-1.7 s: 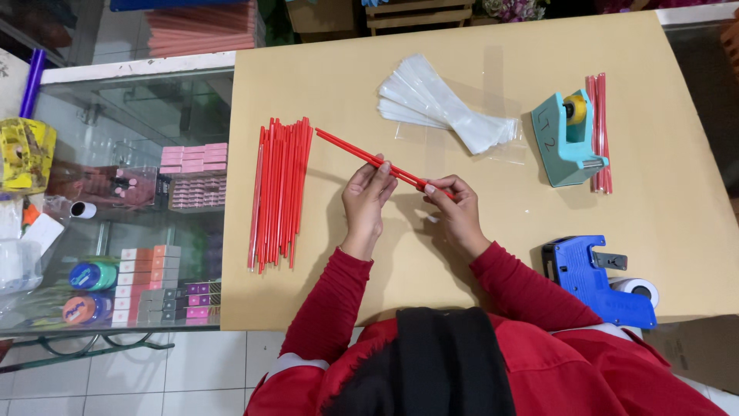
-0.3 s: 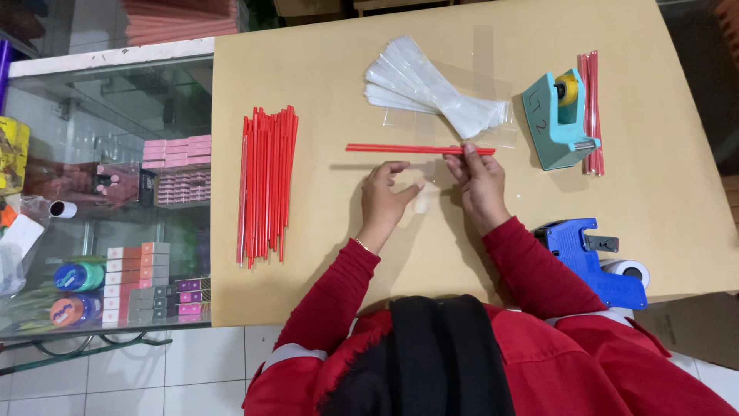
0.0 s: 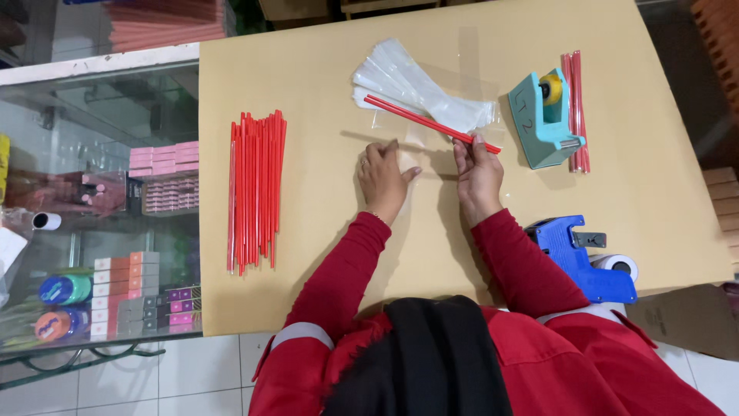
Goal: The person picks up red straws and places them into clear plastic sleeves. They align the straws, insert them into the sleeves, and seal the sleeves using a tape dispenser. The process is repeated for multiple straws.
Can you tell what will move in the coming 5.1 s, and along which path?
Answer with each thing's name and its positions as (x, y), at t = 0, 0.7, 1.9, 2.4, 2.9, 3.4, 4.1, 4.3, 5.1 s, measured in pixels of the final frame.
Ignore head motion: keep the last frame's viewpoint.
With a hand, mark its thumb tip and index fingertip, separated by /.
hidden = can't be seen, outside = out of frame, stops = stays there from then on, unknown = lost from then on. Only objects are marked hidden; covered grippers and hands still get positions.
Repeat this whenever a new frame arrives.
pair of red straws: (432, 125) (391, 176) (385, 208) (383, 157) (425, 123) (455, 126) (431, 155) (407, 173) (395, 174)
clear plastic sleeve: (409, 168) (366, 159) (378, 179) (403, 178) (356, 161) (360, 192) (369, 207) (373, 206) (388, 187)
left hand: (414, 171)/(391, 145) (373, 158)/(383, 161) (341, 144)/(327, 132) (406, 193)/(413, 193) (382, 181)/(379, 181) (373, 182)/(366, 175) (383, 183)/(386, 179) (389, 175)/(391, 173) (395, 143)/(399, 143)
right hand: (480, 138)/(473, 138) (437, 157)/(430, 157) (420, 175)/(414, 177) (431, 143)/(424, 145) (482, 108)/(474, 108) (508, 99)/(503, 100) (456, 122)/(453, 117) (420, 151)/(418, 146) (415, 152)/(421, 130)

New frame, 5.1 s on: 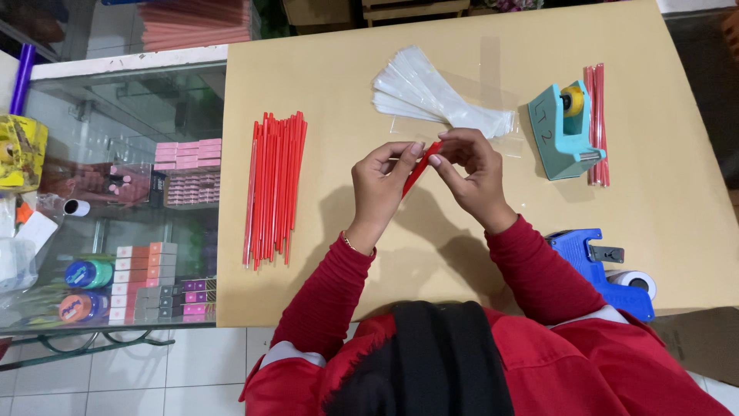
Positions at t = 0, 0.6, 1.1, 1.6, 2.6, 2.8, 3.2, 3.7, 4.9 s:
pair of red straws: (413, 177) (404, 192) (423, 172) (431, 168) (437, 162) (435, 164) (428, 180) stops
clear plastic sleeve: (406, 188) (402, 196) (420, 176) (429, 172) (435, 164) (434, 166) (425, 182) stops
left hand: (415, 145)/(419, 146) (421, 141)/(425, 142) (402, 194)/(403, 188) (405, 191)/(405, 181) (403, 206)/(403, 203) (400, 203)/(399, 200) (419, 195)/(417, 187) (415, 192)/(416, 186) (425, 188)/(423, 179)
right hand: (434, 155)/(442, 134) (426, 148)/(435, 134) (465, 110)/(470, 102) (455, 122)/(459, 111) (474, 108)/(472, 102) (470, 110)/(468, 105) (455, 124)/(452, 123) (432, 164)/(432, 155) (448, 130)/(458, 97)

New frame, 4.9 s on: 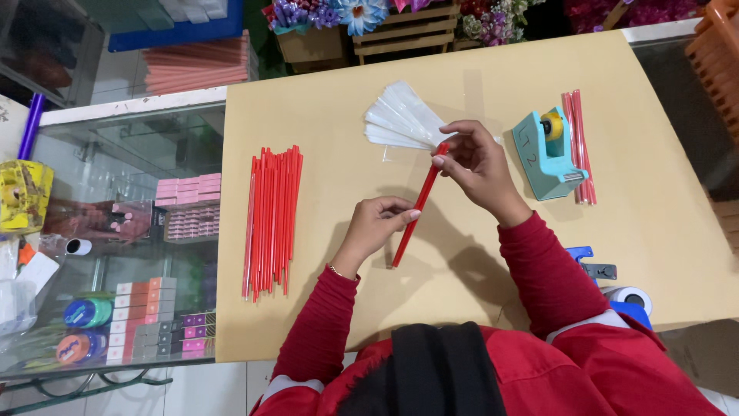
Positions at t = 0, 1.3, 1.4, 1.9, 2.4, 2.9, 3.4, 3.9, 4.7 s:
pair of red straws: (419, 206) (414, 193) (414, 194) (419, 195) (421, 195) (419, 198) (420, 191) (422, 218) (410, 218)
left hand: (417, 214)/(415, 205) (409, 205)/(409, 200) (410, 206)/(409, 200) (410, 209)/(409, 201) (411, 216)/(412, 199) (418, 218)/(417, 208) (407, 213)/(406, 206) (390, 223)/(393, 221) (369, 219)/(369, 219)
right hand: (435, 160)/(442, 129) (419, 191)/(419, 177) (417, 190)/(418, 180) (414, 192)/(416, 182) (416, 194)/(418, 183) (416, 189)/(419, 183) (420, 182)/(422, 177) (443, 213)/(442, 201) (430, 214)/(427, 214)

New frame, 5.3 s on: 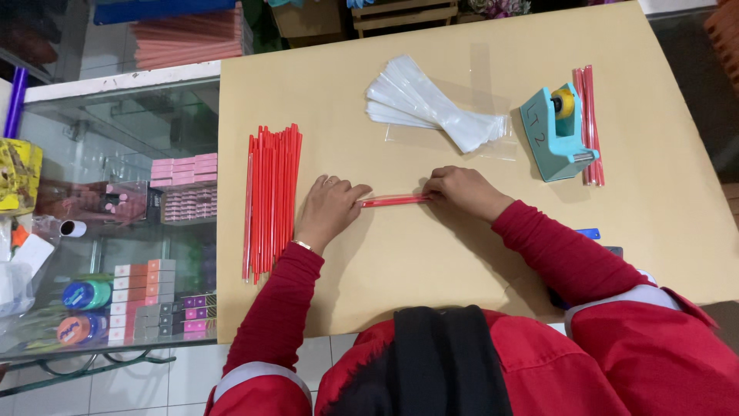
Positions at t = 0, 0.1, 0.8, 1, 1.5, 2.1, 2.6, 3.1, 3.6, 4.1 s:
left hand: (358, 205)/(363, 195) (379, 216)/(381, 196) (390, 207)/(390, 205) (389, 207)/(390, 204) (388, 212)/(390, 208) (389, 209)/(390, 208) (389, 201)/(389, 200) (392, 198)/(390, 196) (391, 192)/(390, 192) (392, 188)/(389, 186)
right hand: (432, 197)/(432, 196) (433, 198)/(433, 197) (438, 205)/(436, 201) (439, 207)/(433, 201) (440, 217)/(432, 202) (435, 208)/(433, 204) (437, 197)/(433, 192) (432, 194)/(430, 188) (429, 190)/(430, 185) (429, 186)/(431, 183)

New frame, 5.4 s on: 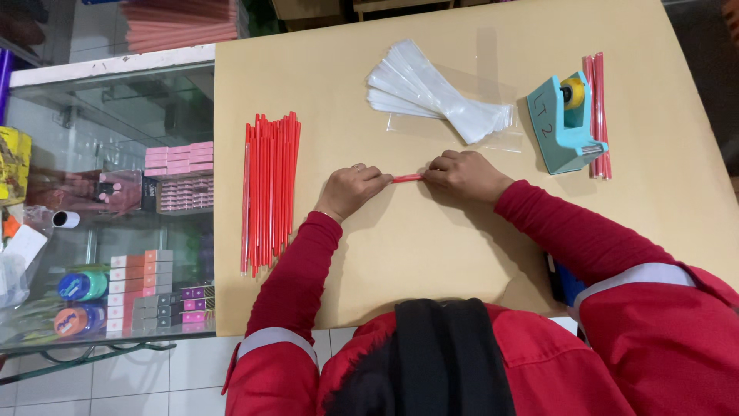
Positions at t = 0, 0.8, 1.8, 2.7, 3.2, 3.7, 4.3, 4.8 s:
pair of red straws: (416, 177) (414, 178) (419, 171) (419, 189) (414, 166) (436, 169) stops
clear plastic sleeve: (416, 177) (414, 178) (419, 171) (419, 189) (414, 166) (436, 169) stops
left hand: (387, 180)/(382, 181) (374, 189)/(383, 185) (385, 198)/(393, 191) (410, 212)/(411, 205) (411, 197)/(409, 188) (430, 203)/(429, 193) stops
right hand: (433, 180)/(431, 177) (435, 180)/(429, 176) (429, 165)/(437, 163) (421, 180)/(427, 180) (408, 180)/(414, 171) (431, 177)/(434, 176) (593, 137)/(599, 141) (611, 143)/(602, 150)

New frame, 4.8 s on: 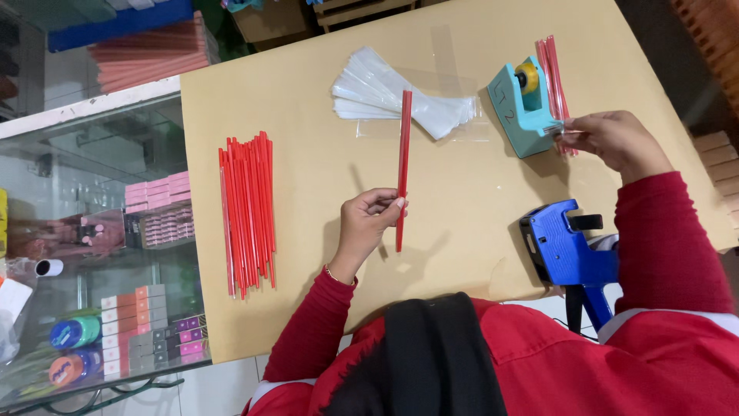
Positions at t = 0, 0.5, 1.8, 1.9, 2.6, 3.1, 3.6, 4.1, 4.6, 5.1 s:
pair of red straws: (403, 171) (396, 161) (392, 162) (391, 162) (403, 168) (410, 182) (406, 180) (337, 151) (344, 145) (354, 137)
clear plastic sleeve: (403, 171) (396, 161) (392, 162) (391, 162) (403, 168) (410, 182) (406, 180) (335, 149) (344, 145) (354, 137)
piece of clear tape: (557, 129) (540, 158) (399, 184) (396, 187) hidden hidden hidden hidden hidden hidden
left hand: (403, 202)/(403, 196) (400, 195)/(401, 189) (401, 198)/(400, 188) (401, 198)/(401, 188) (410, 206)/(409, 197) (411, 212)/(416, 204) (404, 208)/(405, 198) (367, 190)/(364, 184) (362, 178)/(362, 170) (381, 194)/(376, 182)
right hand: (567, 122)/(561, 130) (538, 153)/(538, 159) (399, 179)/(404, 169) (393, 185)/(402, 166) (398, 180)/(402, 136) (410, 203)/(401, 171) (420, 147)/(397, 164) (386, 224)/(390, 208) (396, 224)/(391, 210) (398, 221)/(393, 207)

